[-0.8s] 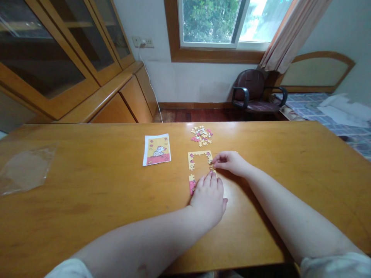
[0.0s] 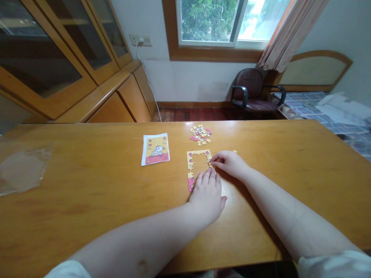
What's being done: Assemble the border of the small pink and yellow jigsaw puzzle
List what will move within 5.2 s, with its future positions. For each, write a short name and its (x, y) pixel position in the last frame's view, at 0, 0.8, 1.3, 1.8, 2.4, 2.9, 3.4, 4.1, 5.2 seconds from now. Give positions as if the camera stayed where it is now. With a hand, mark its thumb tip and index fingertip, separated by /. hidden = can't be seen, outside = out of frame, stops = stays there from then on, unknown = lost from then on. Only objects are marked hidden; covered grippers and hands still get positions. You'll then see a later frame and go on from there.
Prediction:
left hand: (227, 196)/(218, 174) (227, 196)/(219, 174) (229, 197)/(225, 177) (228, 198)/(224, 182) (223, 196)/(219, 189) (223, 198)/(221, 190) (225, 198)/(221, 190) (226, 198)/(220, 190) (229, 201)/(223, 195)
right hand: (213, 163)/(212, 163) (213, 162)/(212, 163) (216, 162)/(210, 162) (216, 162)/(210, 162) (216, 164)/(209, 164) (215, 163)/(209, 164) (216, 164)/(209, 165) (216, 163)/(211, 165) (235, 152)/(235, 155)

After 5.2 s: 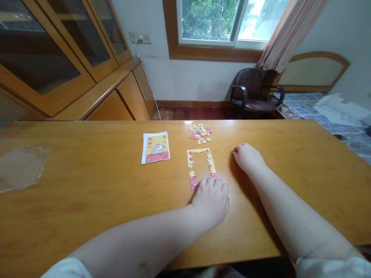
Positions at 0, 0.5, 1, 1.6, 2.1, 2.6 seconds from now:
yellow puzzle edge piece: (234, 150) (229, 155) (223, 161) (221, 163) (220, 164) (218, 164)
left hand: (228, 199)/(222, 193) (236, 206)/(231, 203) (238, 210)/(236, 211) (240, 212)/(237, 212) (240, 213)/(237, 213) (237, 210)/(236, 210)
right hand: (234, 151)/(234, 154) (232, 156)/(230, 156) (226, 162)/(226, 164) (225, 166)/(224, 167) (223, 166)/(222, 167) (223, 171)/(222, 170)

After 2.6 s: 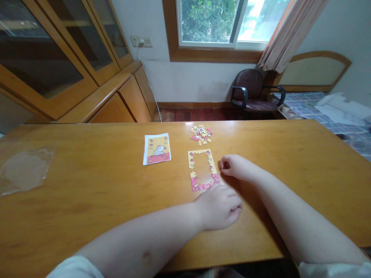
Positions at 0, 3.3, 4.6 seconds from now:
yellow puzzle edge piece: (219, 164) (208, 159) (193, 167)
right hand: (225, 171)/(223, 171) (213, 161)/(210, 161) (197, 169)/(197, 171)

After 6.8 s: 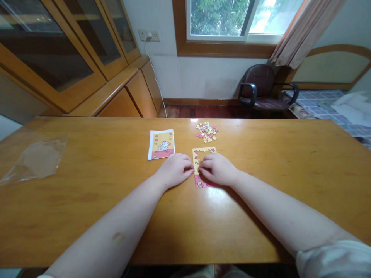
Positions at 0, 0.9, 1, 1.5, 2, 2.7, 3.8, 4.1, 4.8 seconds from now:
left hand: (194, 170)/(193, 171) (195, 173)/(196, 172) (195, 173)/(196, 172) (196, 173)/(197, 171) (196, 176)/(196, 154) (198, 180)/(199, 156) unknown
right hand: (201, 170)/(200, 171) (213, 149)/(210, 146) (214, 148)/(210, 147) (215, 149)/(211, 148) (219, 147)/(212, 145) (219, 145)/(214, 145) (214, 157)/(220, 160) stops

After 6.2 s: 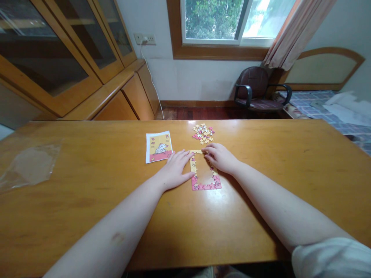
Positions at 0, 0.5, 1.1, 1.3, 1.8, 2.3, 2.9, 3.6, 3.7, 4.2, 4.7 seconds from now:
left hand: (195, 174)/(195, 154) (195, 174)/(195, 155) (195, 176)/(195, 157) (195, 179)/(196, 159) (192, 168)/(191, 155) (182, 159)/(187, 150) (182, 146)/(185, 148) (195, 146)/(195, 140) (194, 145)/(196, 142) (202, 154)/(206, 149) (193, 144)/(194, 145)
right hand: (205, 155)/(202, 152) (201, 160)/(197, 152) (202, 160)/(200, 154) (202, 160)/(200, 156) (213, 145)/(212, 145) (219, 138)/(217, 139) (218, 135)/(216, 133) (220, 133)/(220, 142) (218, 135)/(219, 145) (212, 136)/(208, 138) (211, 137)/(209, 137)

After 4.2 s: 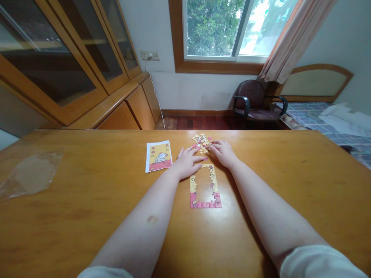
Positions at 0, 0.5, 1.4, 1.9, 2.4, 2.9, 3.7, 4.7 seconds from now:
pink puzzle piece: (195, 146) (194, 147) (196, 157) stops
left hand: (202, 164)/(205, 159) (193, 154)/(194, 155) (193, 157)/(197, 159) (194, 157)/(194, 147) (197, 158)/(197, 147) (196, 158)/(198, 150) (195, 154)/(195, 150) (196, 155)/(195, 150)
right hand: (211, 146)/(207, 148) (210, 147)/(208, 147) (206, 149)/(205, 151) (200, 158)/(199, 147) (206, 148)/(205, 143) (216, 142)/(215, 138) stops

